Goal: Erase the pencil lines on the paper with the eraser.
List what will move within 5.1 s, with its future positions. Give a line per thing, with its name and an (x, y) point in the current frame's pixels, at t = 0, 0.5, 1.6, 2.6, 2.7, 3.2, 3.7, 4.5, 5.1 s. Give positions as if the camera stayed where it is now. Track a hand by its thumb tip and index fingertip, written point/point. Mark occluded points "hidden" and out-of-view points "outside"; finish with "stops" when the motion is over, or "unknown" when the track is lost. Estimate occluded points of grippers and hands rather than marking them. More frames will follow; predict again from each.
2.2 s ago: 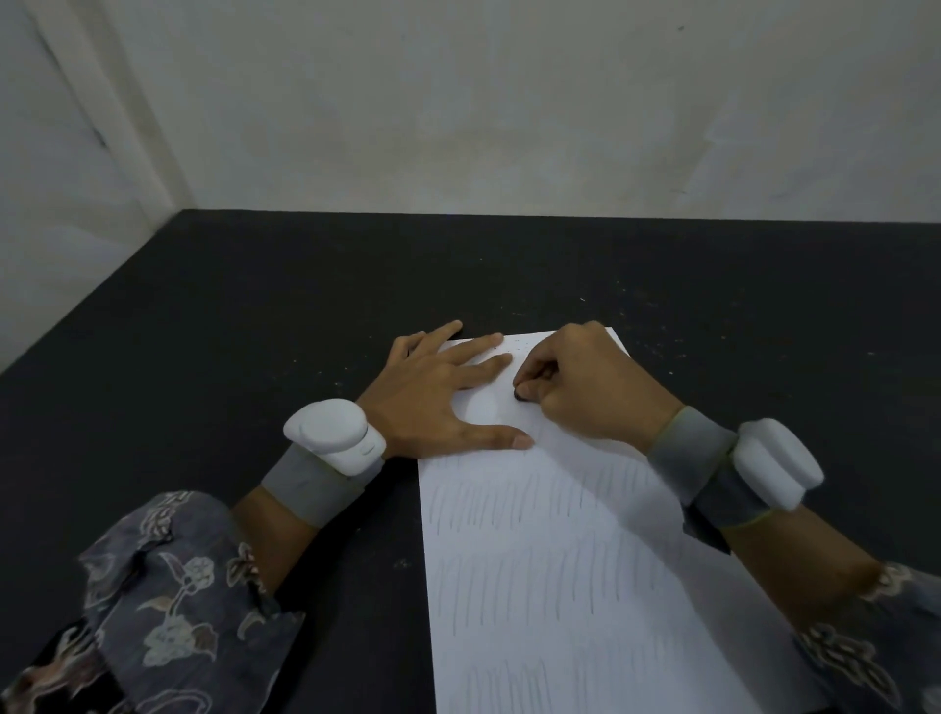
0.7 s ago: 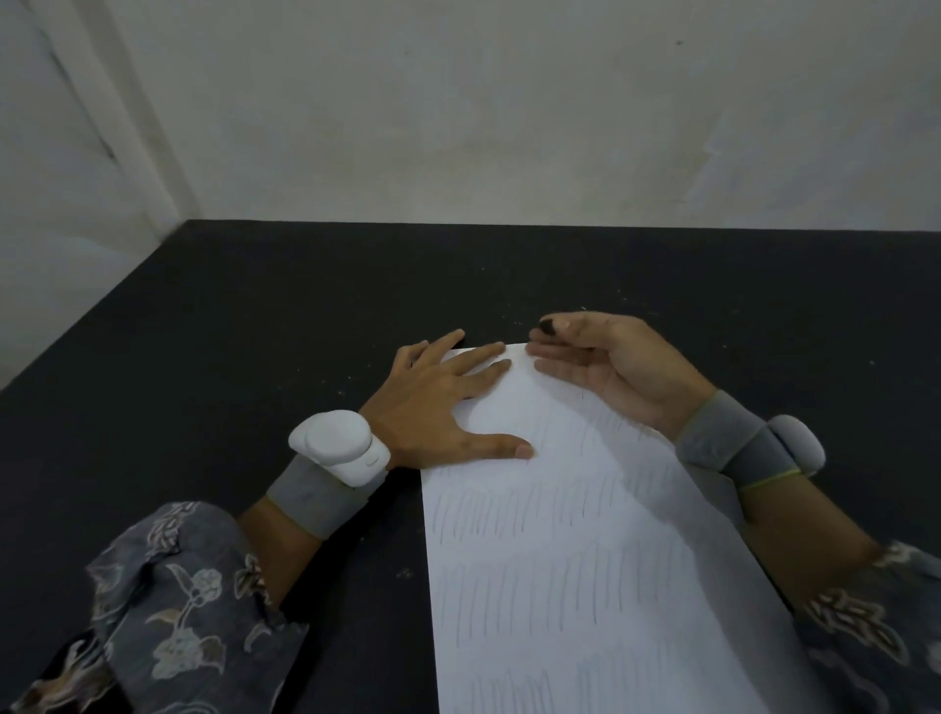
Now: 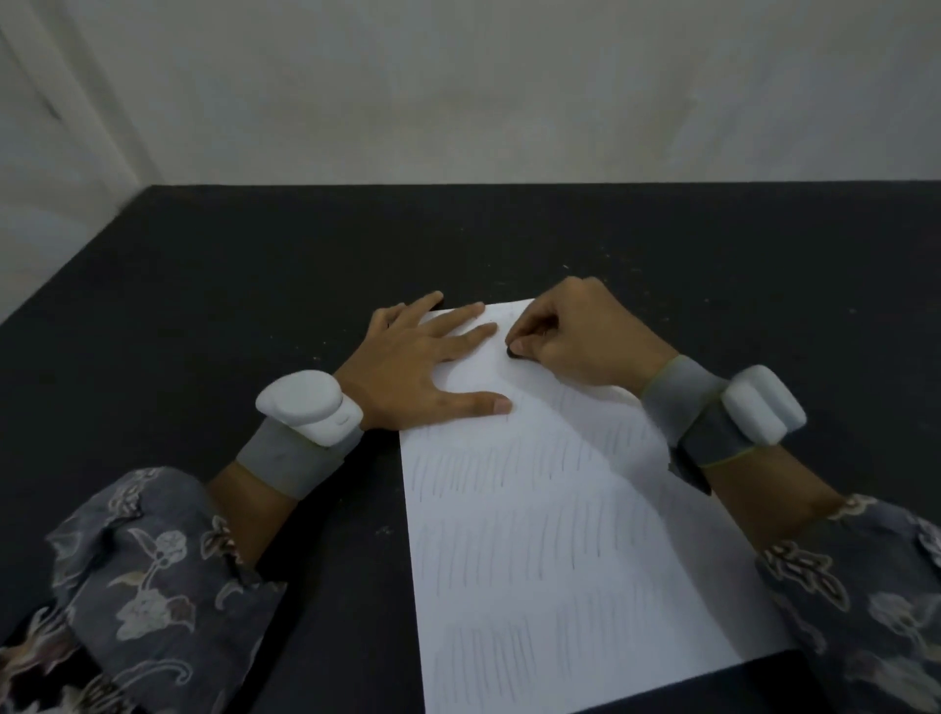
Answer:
small black eraser: (512, 352) (513, 335) (504, 298) (499, 324) (502, 316) (512, 297) (498, 329) (506, 316) (507, 307)
white paper sheet with pencil lines: (547, 483) (547, 483) (515, 433) stops
left hand: (504, 399)/(500, 317) (502, 400)/(500, 319) (494, 336)/(477, 282) (514, 364)/(480, 292) stops
right hand: (513, 343)/(502, 340) (517, 324)/(508, 323) (513, 293)/(501, 290) (502, 313)/(492, 311) (508, 304)/(497, 302) (518, 291)/(508, 285) (503, 317)/(493, 316) (512, 305)/(504, 302) (515, 298)/(505, 298)

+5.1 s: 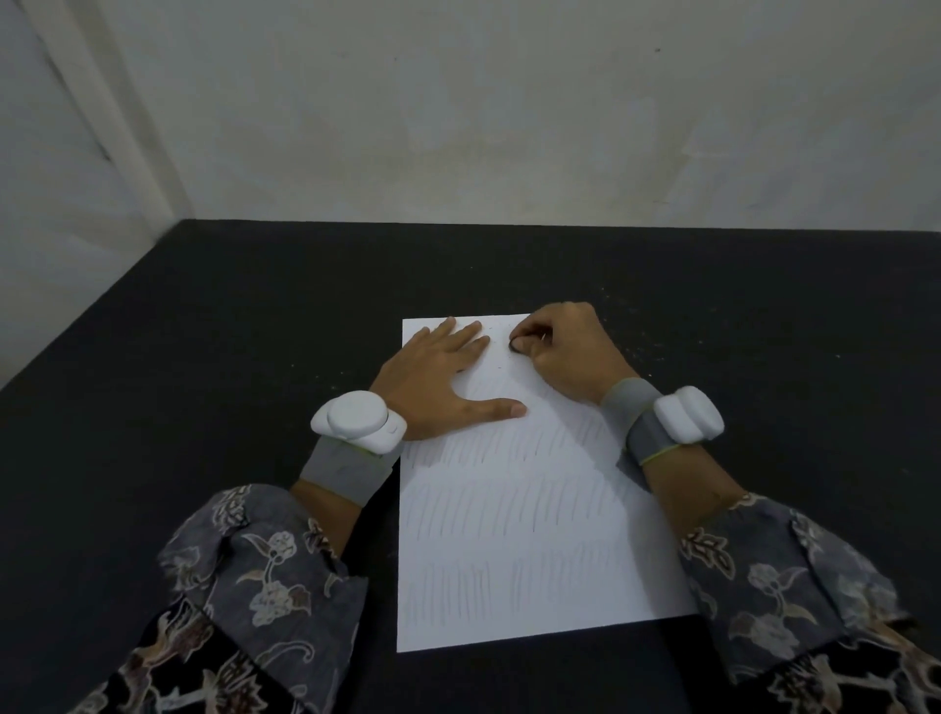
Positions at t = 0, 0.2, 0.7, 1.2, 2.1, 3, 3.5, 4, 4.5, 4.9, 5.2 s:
small black eraser: (513, 346) (506, 360) (503, 362) (518, 325) (517, 361) (528, 345) (551, 330) (545, 333) (527, 350) (538, 338) (529, 349)
left hand: (519, 406)/(488, 331) (519, 407)/(489, 332) (520, 405)/(490, 330) (521, 403)/(485, 317) (522, 408)/(510, 346) stops
right hand: (521, 337)/(511, 337) (512, 351)/(502, 348) (509, 354)/(500, 355) (525, 325)/(505, 327) (519, 351)/(510, 350) (534, 337)/(527, 333) (557, 324)/(552, 321) (552, 326)/(546, 321) (531, 338)/(522, 335) (544, 330)/(536, 325) (531, 337)/(523, 333)

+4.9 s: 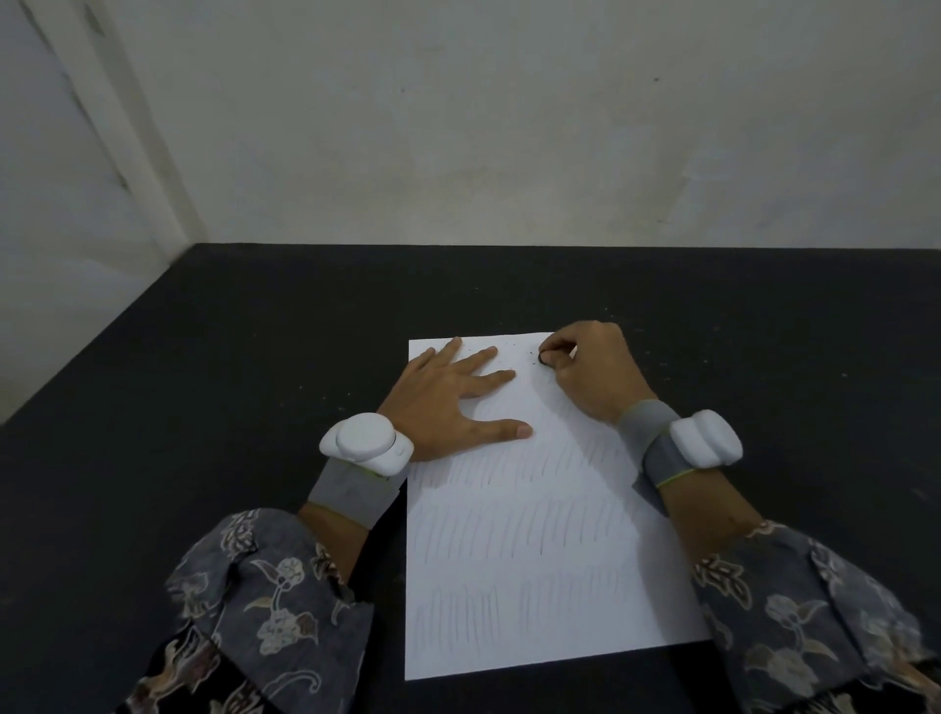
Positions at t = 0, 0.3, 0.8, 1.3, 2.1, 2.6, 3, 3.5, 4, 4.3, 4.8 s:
small black eraser: (543, 359) (533, 370) (540, 359) (540, 363) (540, 360) (534, 370) (548, 357) (540, 361) (560, 340) (540, 357) (545, 340)
right hand: (548, 351)/(541, 346) (536, 358)/(528, 354) (546, 350)/(537, 347) (544, 355)/(536, 351) (546, 351)/(537, 349) (538, 361)/(528, 358) (553, 347)/(547, 344) (543, 351)/(537, 346) (568, 338)/(561, 337) (548, 355)/(525, 363) (549, 340)/(530, 343)

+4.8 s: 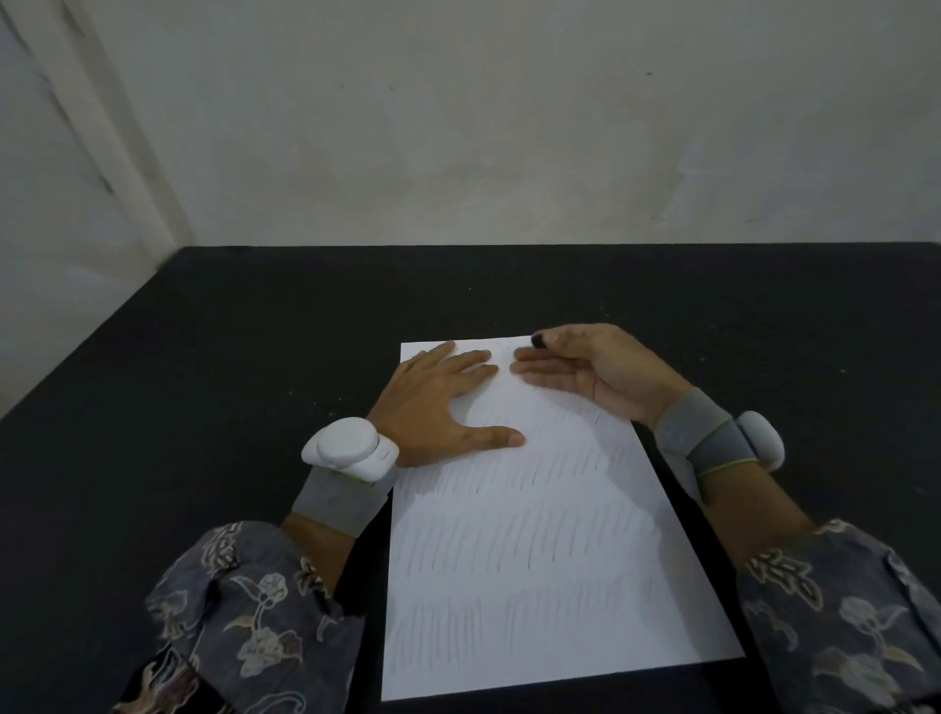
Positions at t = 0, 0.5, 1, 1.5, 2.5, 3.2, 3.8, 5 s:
small black eraser: (538, 340) (534, 370) (527, 392) (529, 394) (539, 371) (539, 372) (534, 392) (539, 382)
left hand: (518, 435)/(497, 361) (526, 425)/(511, 370) stops
right hand: (543, 340)/(524, 343) (538, 366)/(524, 359) (527, 380)/(519, 373) (528, 383)/(519, 377) (539, 361)/(532, 359) (544, 372)/(535, 380) (534, 382)/(526, 376) (542, 370)/(535, 363)

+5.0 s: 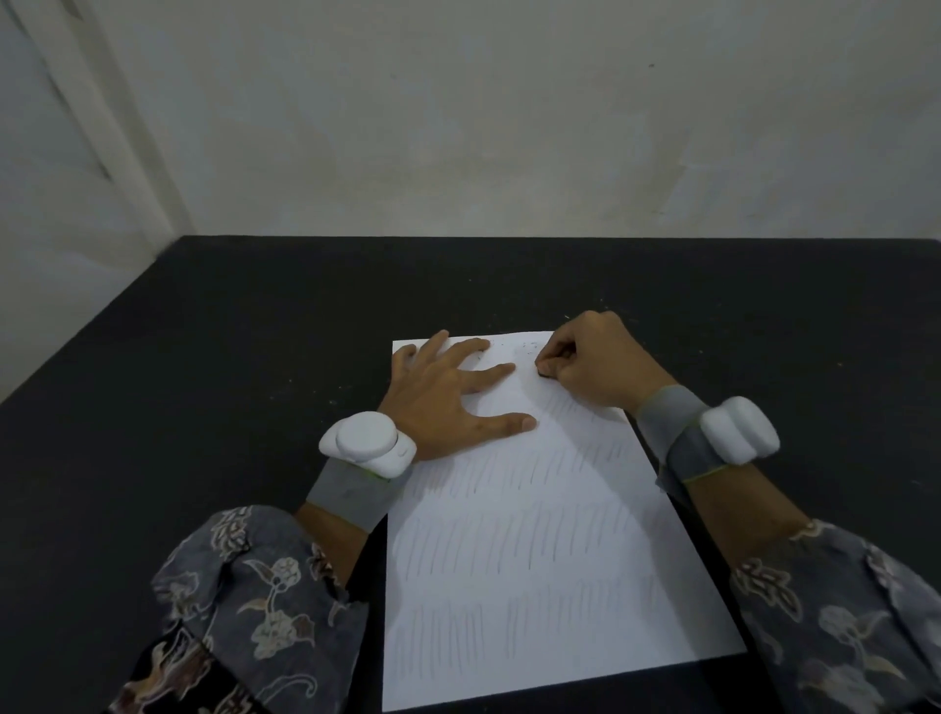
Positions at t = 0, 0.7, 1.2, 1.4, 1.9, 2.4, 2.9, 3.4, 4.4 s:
small black eraser: (540, 372) (545, 373) (548, 369) (544, 369) (541, 388) (557, 375) (561, 350) (564, 343) (578, 313)
right hand: (542, 360)/(536, 354) (544, 364)/(538, 359) (547, 359)/(542, 354) (548, 356)/(540, 354) (538, 380)/(530, 373) (556, 366)/(551, 365) (572, 339)/(568, 347) (571, 336)/(564, 336) (585, 310)/(562, 312)

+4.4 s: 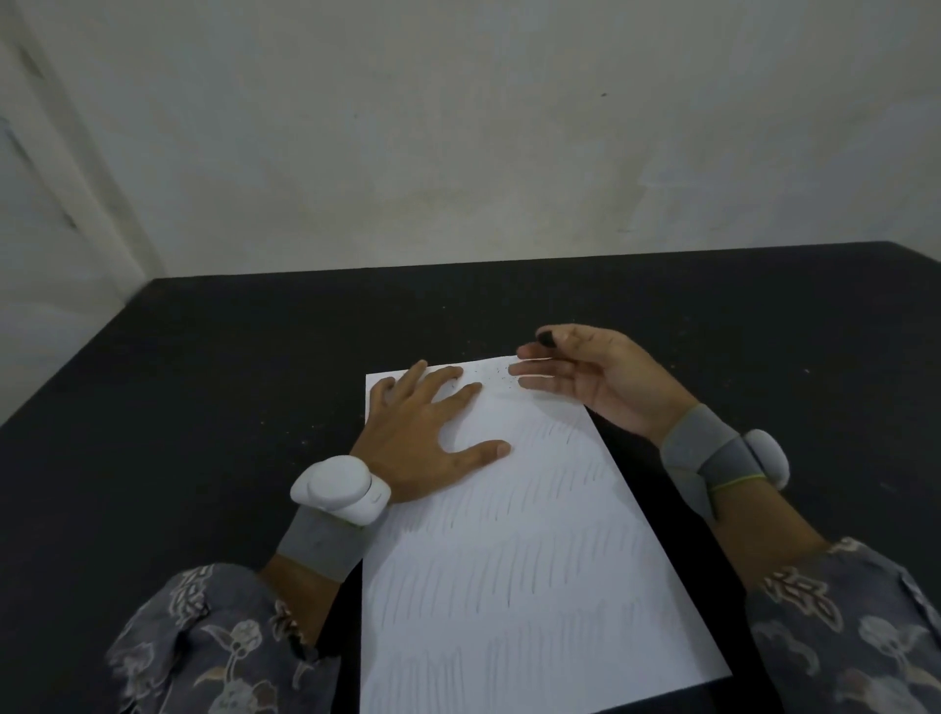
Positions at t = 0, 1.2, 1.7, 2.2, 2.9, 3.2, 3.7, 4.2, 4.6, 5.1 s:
small black eraser: (545, 339) (535, 367) (518, 389) (503, 412) (497, 400) (502, 396) (498, 406) (499, 404) (508, 397) (503, 363)
white paper sheet with pencil lines: (503, 523) (484, 536) stops
right hand: (552, 335)/(529, 338) (543, 361)/(533, 363) (520, 381)/(513, 377) (504, 403)/(494, 401) (499, 389)/(490, 387) (504, 385)/(496, 385) (501, 393)/(495, 392) (502, 392)/(497, 392) (512, 386)/(505, 387) (511, 356)/(497, 359)

